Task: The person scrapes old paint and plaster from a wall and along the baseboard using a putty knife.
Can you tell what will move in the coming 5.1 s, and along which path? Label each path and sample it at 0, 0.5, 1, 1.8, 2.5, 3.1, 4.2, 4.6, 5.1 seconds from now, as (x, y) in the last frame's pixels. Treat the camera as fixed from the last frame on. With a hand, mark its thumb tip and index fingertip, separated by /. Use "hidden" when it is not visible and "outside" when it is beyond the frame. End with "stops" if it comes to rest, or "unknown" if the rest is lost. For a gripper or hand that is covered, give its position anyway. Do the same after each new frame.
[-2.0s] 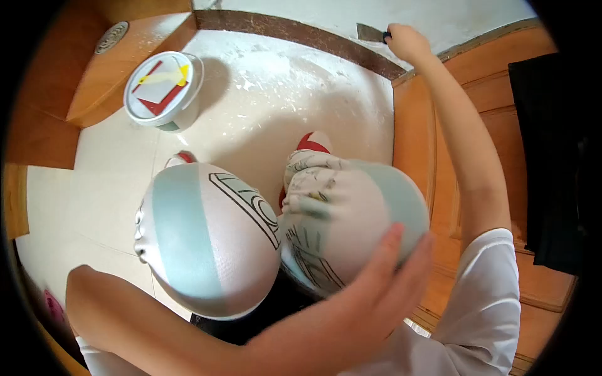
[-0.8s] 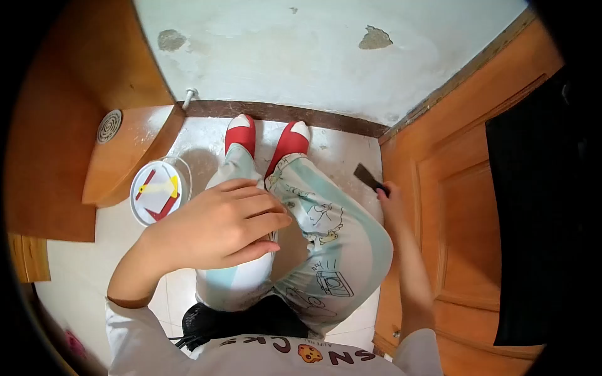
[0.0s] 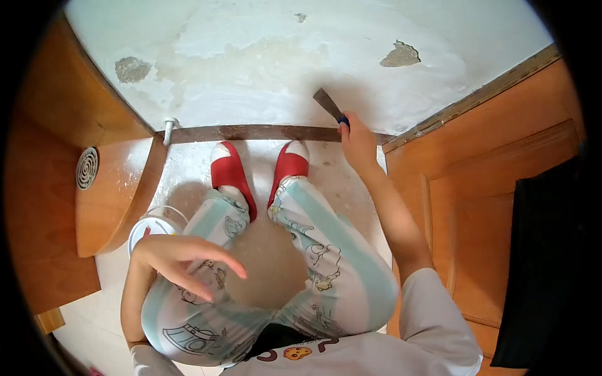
putty knife with blue handle: (336, 112) (404, 162) (439, 189) (429, 184) (440, 204) (366, 173) (345, 139) (350, 143) (285, 152)
left hand: (212, 299)/(244, 274) (229, 353)/(231, 346) (222, 372)/(235, 363) (188, 253)/(180, 240) (167, 233)/(154, 215) (277, 266)/(275, 248) (328, 272)/(331, 257) (323, 267)/(325, 256) (322, 266)/(326, 254)
right hand: (342, 123)/(344, 118) (403, 173)/(400, 173) (438, 200)/(434, 196) (430, 193)/(426, 192) (438, 214)/(434, 217) (368, 186)/(368, 184) (354, 148)/(355, 146) (356, 148)/(357, 148) (293, 156)/(292, 155)

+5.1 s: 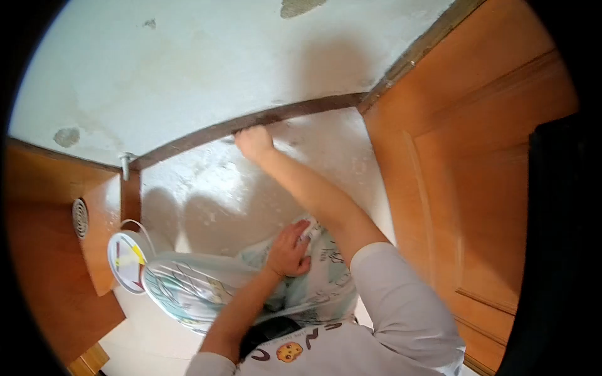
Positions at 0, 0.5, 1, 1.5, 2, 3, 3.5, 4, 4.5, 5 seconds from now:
putty knife with blue handle: (235, 140) (290, 114) (284, 100) (223, 146) (271, 105) (250, 109) (248, 113) (223, 120) (215, 137) (217, 130)
right hand: (244, 141)/(245, 141) (301, 122)/(303, 118) (299, 109)/(298, 103) (228, 161)/(228, 158) (286, 116)/(285, 110) (265, 113)/(266, 113) (259, 125)/(260, 121) (238, 130)/(236, 126) (229, 144)/(226, 140) (232, 137)/(228, 130)

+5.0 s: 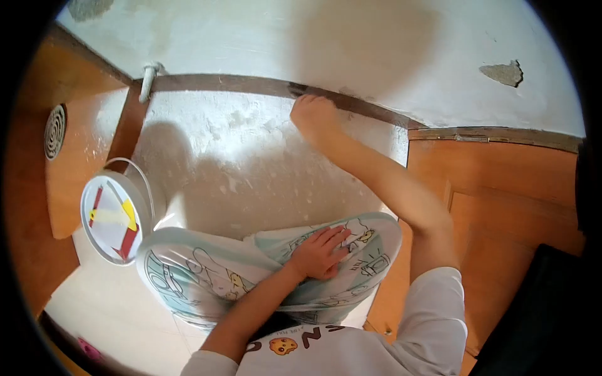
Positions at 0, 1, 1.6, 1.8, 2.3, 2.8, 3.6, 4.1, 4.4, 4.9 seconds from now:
putty knife with blue handle: (299, 92) (319, 89) (356, 138) (367, 119) (339, 96) (346, 102) (334, 104) (340, 98) (351, 109) (346, 98)
right hand: (315, 110)/(313, 100) (334, 105)/(333, 103) (367, 131)/(372, 125) (365, 115)/(368, 115) (335, 95)/(348, 93) (342, 109)/(357, 111) (328, 114)/(341, 116) (331, 98)/(339, 99) (350, 116)/(359, 117) (340, 97)/(349, 100)

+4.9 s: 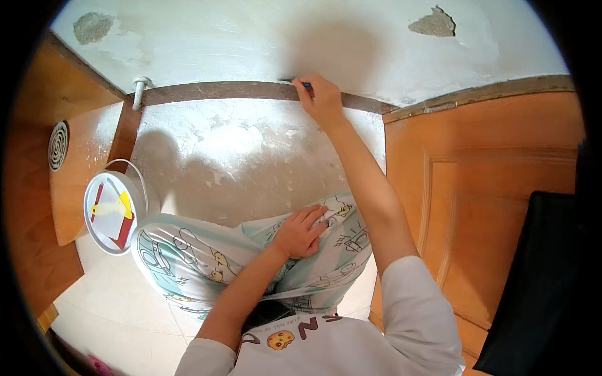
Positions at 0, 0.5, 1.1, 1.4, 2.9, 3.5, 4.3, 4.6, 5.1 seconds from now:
putty knife with blue handle: (298, 83) (292, 96) (286, 87) (282, 87) (299, 89) (297, 97) (271, 87) (273, 87) (313, 84)
left hand: (314, 236)/(323, 223) (315, 237)/(323, 225) (315, 236)/(323, 224) (315, 236)/(323, 224) (315, 230)/(324, 217) (314, 244)/(324, 233) (314, 233)/(322, 220) (315, 247)/(324, 236) (315, 234)/(324, 221)
right hand: (292, 83)/(301, 84) (290, 101)/(298, 98) (282, 94)/(290, 92) (276, 91)/(289, 91) (300, 95)/(306, 94) (295, 104)/(301, 101) (271, 85)/(279, 83) (273, 101)/(281, 100) (312, 90)/(321, 90)

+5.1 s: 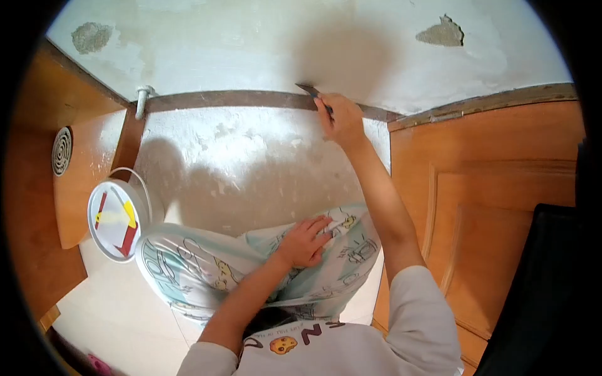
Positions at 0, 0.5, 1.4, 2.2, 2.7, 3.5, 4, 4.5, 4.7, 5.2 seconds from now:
putty knife with blue handle: (317, 96) (310, 96) (318, 105) (321, 119) (373, 109) (368, 104) (377, 104) (355, 94) (358, 92) (350, 88)
right hand: (316, 101)/(326, 102) (309, 100)/(316, 101) (313, 105)/(319, 105) (320, 124)/(328, 127) (378, 108)/(385, 109) (363, 103)/(375, 103) (369, 102)/(381, 102) (344, 91)/(359, 91) (351, 86)/(366, 85) (344, 84)/(356, 82)

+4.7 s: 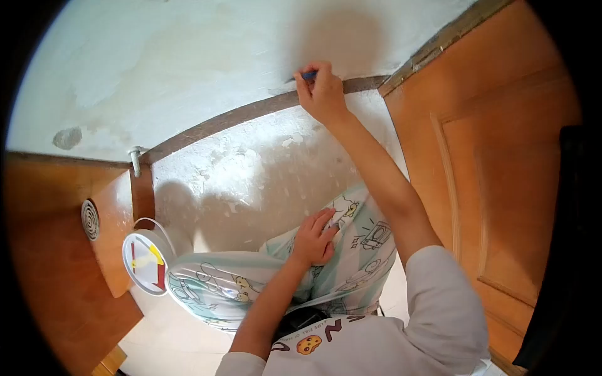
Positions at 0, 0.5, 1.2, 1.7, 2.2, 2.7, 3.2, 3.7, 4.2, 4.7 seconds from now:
putty knife with blue handle: (302, 77) (292, 78) (303, 75) (311, 85) (324, 83) (338, 87) (338, 82) (361, 108) (436, 67) (402, 69)
right hand: (292, 75)/(306, 67) (284, 76)/(295, 68) (297, 73)/(311, 67) (306, 85)/(316, 79) (319, 81)/(330, 77) (336, 91)/(346, 87) (332, 81)/(340, 78) (354, 107)/(361, 103) (437, 65)/(443, 67) (399, 65)/(406, 65)

